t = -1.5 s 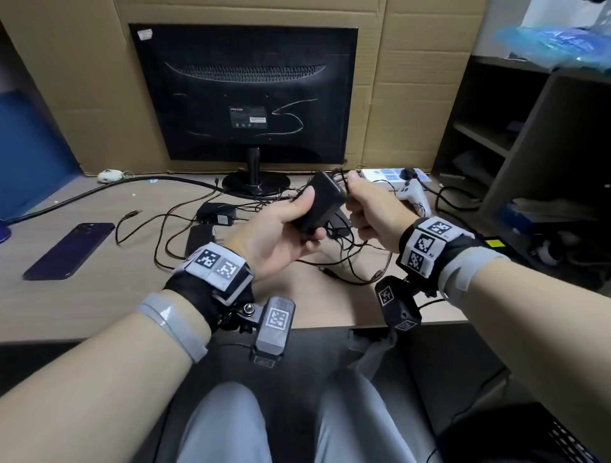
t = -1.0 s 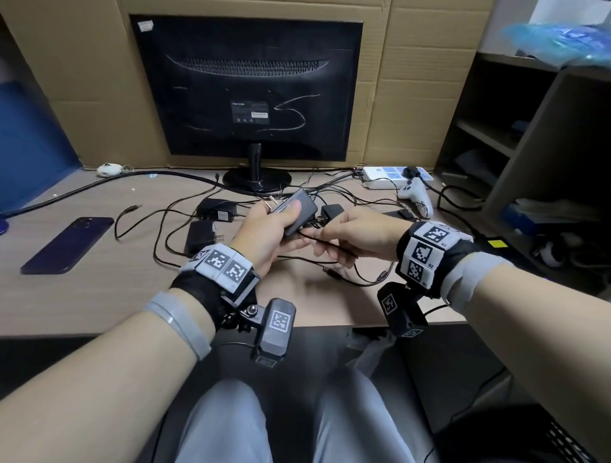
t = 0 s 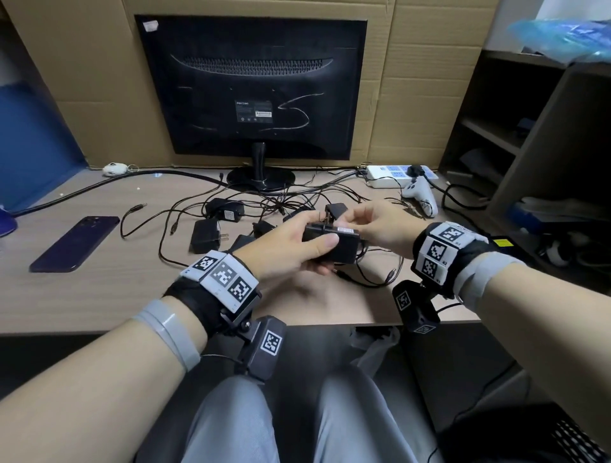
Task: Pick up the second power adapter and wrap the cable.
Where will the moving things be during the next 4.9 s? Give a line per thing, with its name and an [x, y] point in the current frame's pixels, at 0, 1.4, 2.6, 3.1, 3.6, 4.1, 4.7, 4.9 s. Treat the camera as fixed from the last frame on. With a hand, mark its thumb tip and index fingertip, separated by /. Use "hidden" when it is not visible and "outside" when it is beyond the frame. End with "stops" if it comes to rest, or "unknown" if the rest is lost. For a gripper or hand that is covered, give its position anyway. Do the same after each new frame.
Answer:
black power adapter with cable: [332, 242] [322, 222] [315, 219] [292, 222] [307, 248] [321, 230] [299, 233] [307, 239]
left hand: [333, 240]/[333, 222] [331, 236]/[334, 203] [325, 227]/[325, 205] [305, 227]/[289, 213] [321, 266]/[313, 241] [331, 245]/[333, 219] [314, 240]/[305, 222] [318, 247]/[313, 226]
right hand: [338, 230]/[338, 232] [330, 224]/[327, 229] [330, 225]/[327, 237] [319, 221]/[316, 242] [320, 203]/[323, 225] [328, 226]/[333, 231] [310, 242]/[326, 256] [315, 230]/[340, 246]

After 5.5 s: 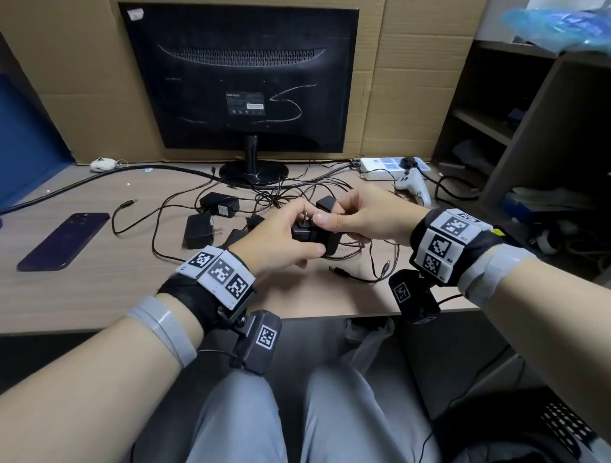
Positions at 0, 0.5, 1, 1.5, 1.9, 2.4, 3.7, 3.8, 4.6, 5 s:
black power adapter with cable: [316, 234] [307, 232] [304, 229] [294, 221] [290, 224] [284, 234] [287, 232] [288, 234] [293, 244] [294, 248]
left hand: [324, 250]/[321, 227] [315, 246]/[323, 218] [319, 252]/[317, 211] [313, 229]/[298, 207] [293, 226]/[296, 208] [286, 233]/[296, 217] [292, 209]/[303, 213] [294, 212]/[306, 217] [290, 234]/[302, 221] [291, 237]/[303, 225]
right hand: [313, 216]/[341, 229] [323, 206]/[322, 211] [320, 212]/[331, 202] [315, 220]/[322, 222] [312, 231]/[318, 229] [299, 238]/[306, 230] [298, 219]/[303, 214] [298, 225]/[307, 219] [302, 244]/[307, 222] [298, 242]/[315, 226]

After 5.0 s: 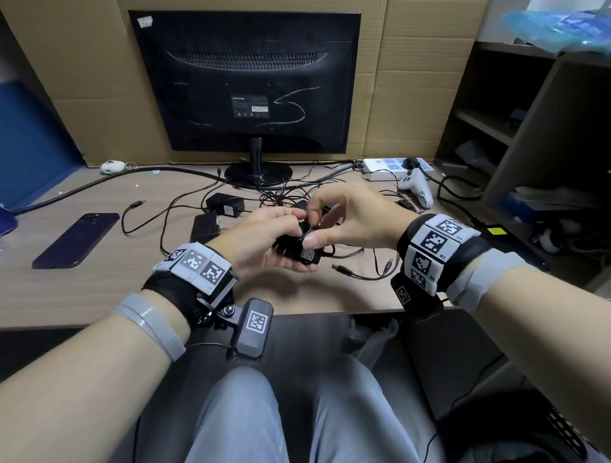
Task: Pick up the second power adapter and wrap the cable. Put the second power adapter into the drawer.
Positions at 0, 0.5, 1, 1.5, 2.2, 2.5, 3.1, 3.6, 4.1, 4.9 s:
black power adapter with cable: [298, 245] [304, 228] [314, 228] [317, 228] [346, 231] [372, 230] [493, 273] outside outside outside
left hand: [295, 235]/[307, 223] [325, 243]/[308, 212] [332, 244]/[312, 213] [343, 245]/[318, 210] [371, 243]/[355, 211] [385, 244]/[378, 212] [499, 260]/[507, 253] outside [607, 341]/outside [610, 343]/outside
right hand: [302, 239]/[318, 224] [308, 219]/[314, 218] [320, 220]/[322, 222] [316, 223]/[325, 224] [346, 203]/[357, 211] [371, 200]/[385, 211] [502, 270]/[491, 230] outside outside outside

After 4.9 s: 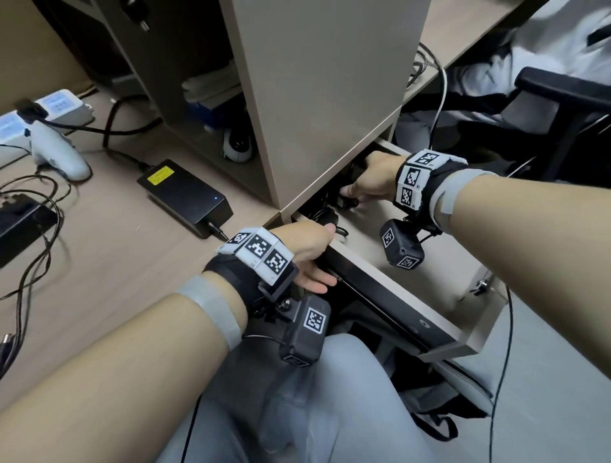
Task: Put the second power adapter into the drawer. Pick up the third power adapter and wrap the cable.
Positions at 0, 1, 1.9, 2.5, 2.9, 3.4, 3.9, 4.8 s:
left hand: [332, 228]/[340, 250] outside outside outside outside outside outside outside
right hand: [342, 196]/[360, 186] outside outside outside outside outside unknown

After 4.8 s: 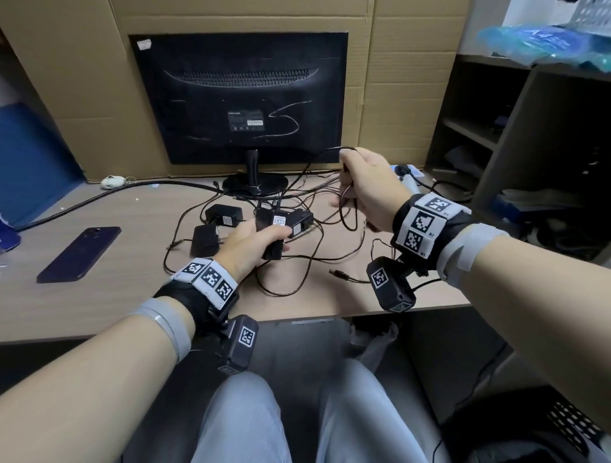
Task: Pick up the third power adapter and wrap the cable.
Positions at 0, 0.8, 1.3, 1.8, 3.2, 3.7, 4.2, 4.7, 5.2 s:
black power adapter with white sticker and cable: [272, 231] [275, 222] [288, 225] [325, 221] [313, 237] [328, 233] [294, 223] [311, 247] [316, 236]
left hand: [292, 227]/[290, 229] [295, 217]/[293, 223] [281, 195]/[289, 222] [318, 195]/[336, 208] [305, 199]/[316, 219] [330, 221]/[327, 211] [290, 201]/[284, 209] [318, 218]/[308, 230] [329, 245]/[320, 210]
right hand: [341, 154]/[345, 167] [325, 200]/[340, 213] [327, 209]/[324, 217] [325, 223]/[329, 242] [306, 207]/[322, 213] [335, 227]/[333, 230] [304, 246]/[310, 257] [314, 230]/[327, 231] [323, 211]/[325, 224]

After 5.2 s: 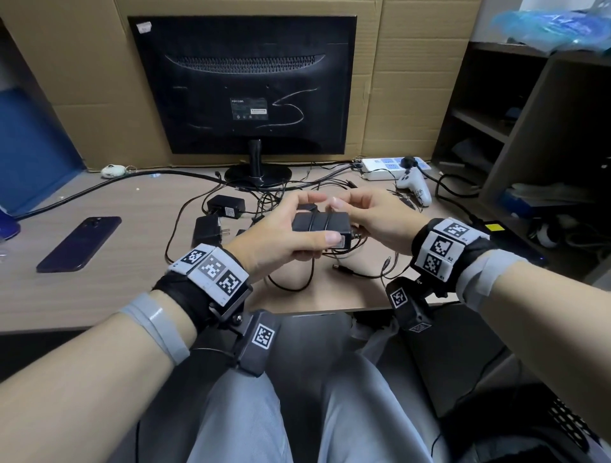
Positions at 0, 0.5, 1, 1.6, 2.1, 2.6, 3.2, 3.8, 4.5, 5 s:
black power adapter with white sticker and cable: [322, 229] [295, 212] [297, 236] [318, 226] [294, 216] [314, 235] [314, 211] [297, 221] [303, 230] [304, 227]
left hand: [335, 238]/[326, 202] [309, 216]/[298, 207] [317, 243]/[308, 223] [328, 240]/[329, 204] [312, 222]/[293, 207] [332, 250]/[324, 219] [331, 221]/[324, 200] [305, 204]/[296, 203] [317, 249]/[312, 212] [327, 246]/[315, 214]
right hand: [329, 203]/[330, 217] [310, 227]/[321, 245] [316, 215]/[324, 226] [331, 217]/[335, 230] [310, 232]/[323, 241] [322, 212]/[329, 217] [329, 221]/[331, 233] [311, 241]/[324, 252] [326, 211]/[325, 216] [323, 198]/[323, 201]

